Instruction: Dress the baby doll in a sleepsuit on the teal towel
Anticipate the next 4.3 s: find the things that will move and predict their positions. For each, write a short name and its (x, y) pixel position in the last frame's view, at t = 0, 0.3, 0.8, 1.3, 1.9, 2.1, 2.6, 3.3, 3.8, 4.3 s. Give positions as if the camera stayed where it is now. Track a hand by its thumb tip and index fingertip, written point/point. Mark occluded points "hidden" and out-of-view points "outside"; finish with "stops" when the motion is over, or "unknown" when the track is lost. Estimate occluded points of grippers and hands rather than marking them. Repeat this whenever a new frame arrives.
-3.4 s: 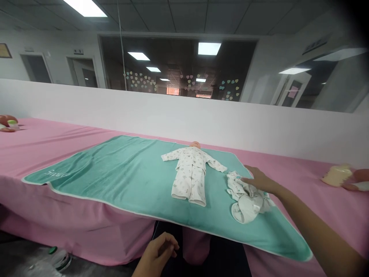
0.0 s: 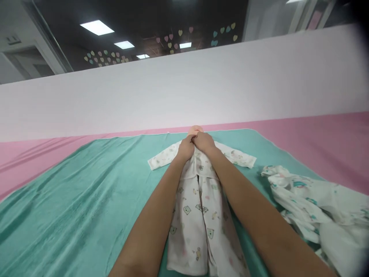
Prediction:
baby shirt with small pastel print: (198, 162) (198, 162) (200, 163) (197, 162) (199, 160) (198, 160) (197, 155) (197, 155) stops
left hand: (192, 143)/(197, 135) (195, 140)/(197, 134) (197, 149)/(201, 145) (190, 152)/(198, 145) (192, 153)/(200, 153) (192, 161)/(198, 157) (190, 163)/(199, 157) (189, 165)/(200, 158) (189, 166)/(201, 158) (199, 162)/(200, 158)
right hand: (194, 138)/(195, 140) (200, 135)/(200, 139) (200, 147)/(204, 152) (195, 148)/(198, 151) (207, 149)/(209, 153) (204, 155)/(206, 160) (197, 163)/(198, 165) (204, 160)/(202, 163) stops

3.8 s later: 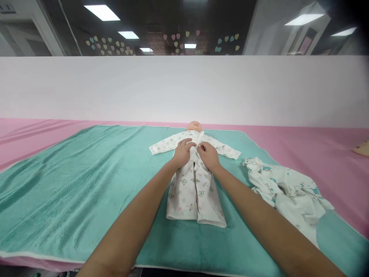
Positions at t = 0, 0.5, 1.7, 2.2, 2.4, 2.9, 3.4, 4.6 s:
baby shirt with small pastel print: (194, 143) (201, 140) (205, 139) (221, 148) (217, 148) (156, 144) (164, 145) (167, 151)
left hand: (187, 151)/(197, 146) (195, 149)/(196, 146) (196, 146)/(197, 146) (152, 145)/(152, 143) (151, 146)/(153, 142) (171, 138)/(171, 138) (163, 140)/(164, 139) (161, 145)/(161, 142)
right hand: (200, 147)/(198, 149) (201, 147)/(198, 148) (202, 143)/(203, 147) (238, 146)/(237, 153) (235, 146)/(234, 148) (178, 139)/(176, 138) (175, 137)/(173, 135) (200, 134)/(195, 132)

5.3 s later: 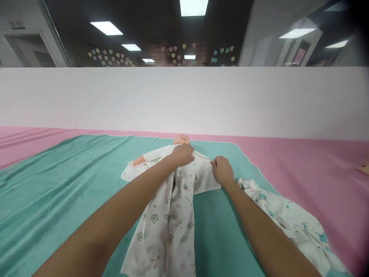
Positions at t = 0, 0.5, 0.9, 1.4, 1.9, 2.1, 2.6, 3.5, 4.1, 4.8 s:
baby doll with white cloth body: (174, 152) (171, 155) (168, 157) (164, 154) (172, 160) stops
baby pants with small pastel print: (168, 219) (168, 219) (168, 219) (168, 219) (168, 219) (168, 219) (161, 215) (159, 230) (155, 252) outside
right hand: (213, 162)/(215, 164) (217, 159)/(218, 161) (217, 159)/(219, 161) (219, 158)/(221, 161) (217, 155)/(216, 160) (196, 162)/(196, 157) (177, 166)/(183, 166) (179, 181)/(183, 185) (172, 229)/(174, 220) outside

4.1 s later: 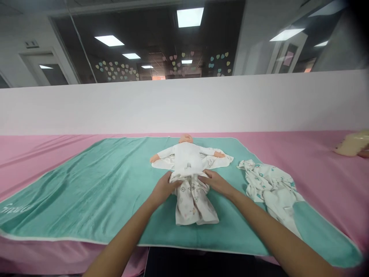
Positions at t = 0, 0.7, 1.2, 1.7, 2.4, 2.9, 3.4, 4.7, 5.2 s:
baby doll with white cloth body: (187, 155) (187, 155) (187, 155) (187, 155) (187, 155) (187, 155) (188, 159) (140, 156) (106, 163)
baby pants with small pastel print: (192, 198) (202, 224) outside hidden (164, 197) (163, 190) stops
left hand: (180, 185)/(178, 182) (193, 228)/(194, 215) outside unknown
right hand: (202, 183)/(201, 181) (206, 218)/(207, 215) outside unknown

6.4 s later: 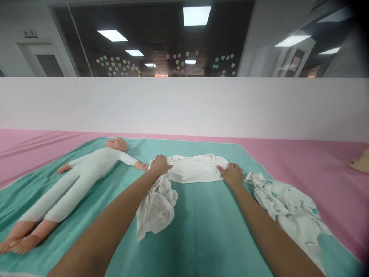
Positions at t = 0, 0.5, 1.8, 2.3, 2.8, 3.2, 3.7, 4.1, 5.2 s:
baby shirt with small pastel print: (195, 168) (175, 164) hidden hidden hidden hidden hidden hidden hidden
white baby shirt with teal print: (296, 226) (296, 226) (296, 226) (296, 226) (292, 230) outside (230, 261) (215, 247) hidden
white baby pants with teal print: (264, 189) (264, 189) (264, 189) (264, 189) (255, 176) (223, 167) (270, 201) (301, 224) (312, 248)
left hand: (171, 166)/(167, 161) (168, 149)/(164, 147) unknown
right hand: (219, 167)/(228, 165) (200, 174)/(195, 170) (190, 196)/(188, 198) (279, 212)/(272, 207) (281, 183)/(287, 181) (286, 199)/(256, 197) unknown

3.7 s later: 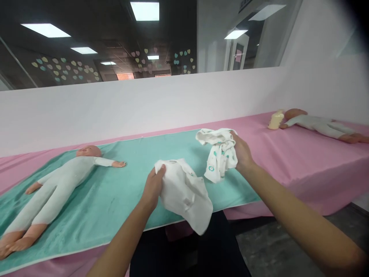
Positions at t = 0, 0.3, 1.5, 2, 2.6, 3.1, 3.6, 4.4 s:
white baby shirt with teal print: (184, 194) (174, 188) hidden hidden hidden (142, 180) (158, 151) (153, 154)
white baby pants with teal print: (213, 160) (231, 167) (225, 172) stops
left hand: (166, 166)/(169, 165) (159, 166)/(159, 158) (142, 238)/(136, 221) (107, 241)/(109, 234) (89, 222)/(95, 213) (136, 166)/(130, 175) (144, 144)/(143, 144) (142, 162)/(147, 159)

